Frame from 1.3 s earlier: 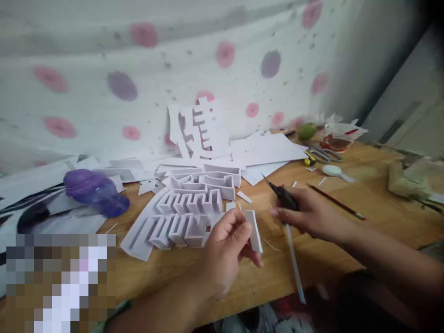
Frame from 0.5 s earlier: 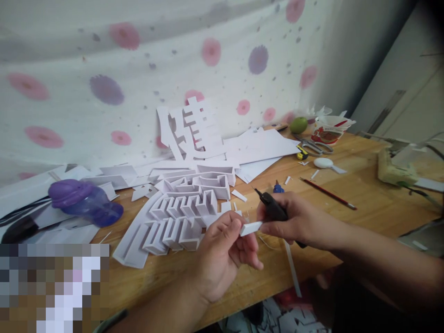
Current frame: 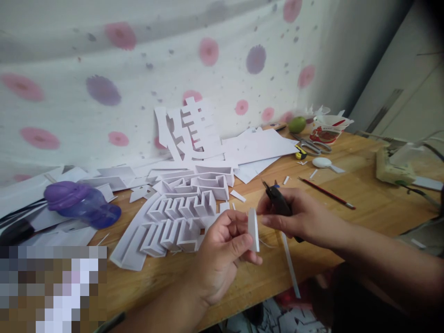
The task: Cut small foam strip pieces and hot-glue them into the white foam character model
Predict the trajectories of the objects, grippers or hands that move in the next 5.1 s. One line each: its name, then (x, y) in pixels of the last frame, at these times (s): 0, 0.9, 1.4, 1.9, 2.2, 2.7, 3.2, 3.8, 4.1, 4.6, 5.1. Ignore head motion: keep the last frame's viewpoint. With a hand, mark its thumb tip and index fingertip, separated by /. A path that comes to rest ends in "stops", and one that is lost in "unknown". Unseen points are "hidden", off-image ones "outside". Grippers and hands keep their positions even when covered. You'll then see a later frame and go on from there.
small white foam strip: (253, 230) (247, 227) (247, 228) (255, 233) (241, 222) (244, 229) (239, 220) (249, 236) (244, 228) (242, 233) (244, 238)
black utility knife: (280, 203) (268, 226) (280, 202) (274, 208) (269, 219) (264, 228) (274, 210) (267, 219) (264, 226) (261, 233) (264, 222)
left hand: (256, 235)/(249, 223) (245, 234)/(243, 217) (248, 233)/(245, 221) (259, 239)/(251, 248) (243, 225)/(241, 240) (241, 232)/(242, 248) (243, 225)/(239, 236) (245, 227)/(251, 252) (239, 226)/(242, 242) (239, 231)/(240, 246) (240, 236)/(245, 256)
right hand: (259, 220)/(261, 218) (275, 220)/(273, 221) (259, 217)/(252, 207) (250, 221)/(257, 218) (270, 223)/(273, 222) (272, 222)/(273, 224) (255, 224)/(259, 222) (263, 227)/(259, 225) (271, 226)/(259, 224) (272, 221)/(264, 223) (271, 212)/(263, 214)

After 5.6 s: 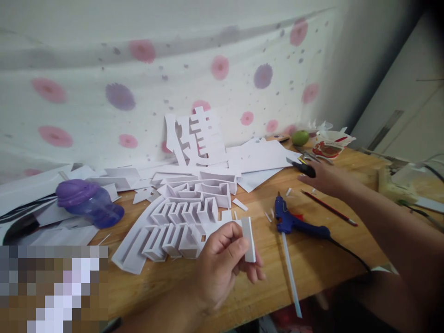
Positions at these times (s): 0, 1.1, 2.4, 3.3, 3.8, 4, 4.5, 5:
small white foam strip: (248, 240) (218, 208) (217, 205) (217, 207) (217, 207) (217, 206) stops
black utility knife: (305, 169) (320, 192) stops
left hand: (249, 236)/(246, 250) (214, 207)/(208, 212) (206, 200)/(202, 213) (207, 201)/(204, 213) stops

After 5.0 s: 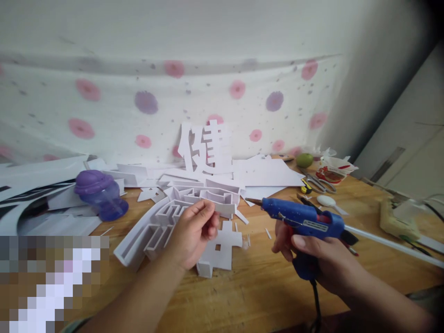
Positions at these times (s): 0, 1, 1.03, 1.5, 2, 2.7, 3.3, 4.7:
small white foam strip: (223, 210) (301, 285) (307, 290) outside outside outside (285, 278) (228, 205)
blue hot glue gun: (305, 221) (324, 231) (326, 234) (331, 245) (337, 250) (334, 259) (340, 217) (306, 228)
left hand: (217, 205)/(212, 216) (287, 283)/(296, 285) (295, 289)/(304, 292) outside outside outside (274, 274)/(271, 280) (216, 198)/(221, 201)
right hand: (290, 240)/(280, 243) (329, 243)/(285, 245) (332, 245)/(282, 247) outside/(321, 288) (430, 268)/(405, 253) (412, 256)/(390, 263) (334, 240)/(304, 232) (276, 237)/(274, 239)

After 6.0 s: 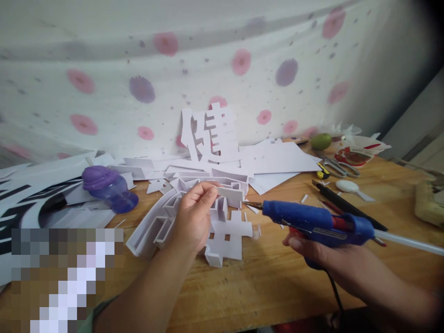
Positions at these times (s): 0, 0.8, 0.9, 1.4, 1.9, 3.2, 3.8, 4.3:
blue hot glue gun: (318, 225) (304, 194) (303, 193) (320, 211) hidden (312, 230) (315, 225) (316, 225)
left hand: (216, 188)/(220, 190) (212, 188)/(211, 193) (214, 191)/(213, 197) (220, 195)/(218, 204) (220, 194)/(222, 198) (220, 195)/(218, 203) (219, 192)/(218, 198) (220, 193)/(220, 199)
right hand: (285, 237)/(291, 239) (301, 233)/(288, 205) (304, 230)/(289, 208) (303, 230)/(294, 223) unknown

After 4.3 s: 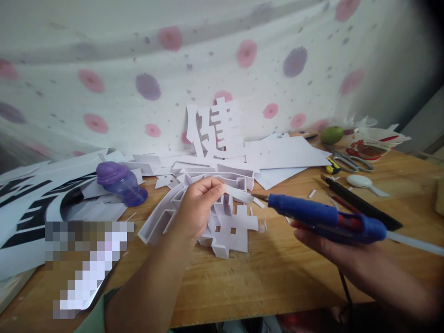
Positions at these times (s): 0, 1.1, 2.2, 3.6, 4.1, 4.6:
small white foam strip: (237, 194) (241, 198) (241, 203) (239, 195) stops
blue hot glue gun: (325, 218) (323, 215) (316, 213) hidden (322, 214) (327, 218)

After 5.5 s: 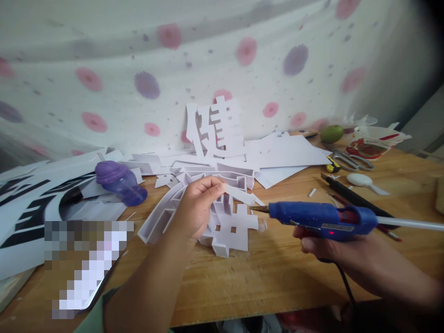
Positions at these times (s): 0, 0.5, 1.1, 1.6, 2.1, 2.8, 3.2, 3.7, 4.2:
right hand: (300, 238)/(297, 233) (300, 230)/(297, 227) (301, 250)/(293, 239) (301, 243)/(295, 236) (303, 250)/(292, 242) (303, 245)/(291, 239) (301, 249)/(292, 241) (301, 251)/(292, 245) (303, 244)/(295, 238)

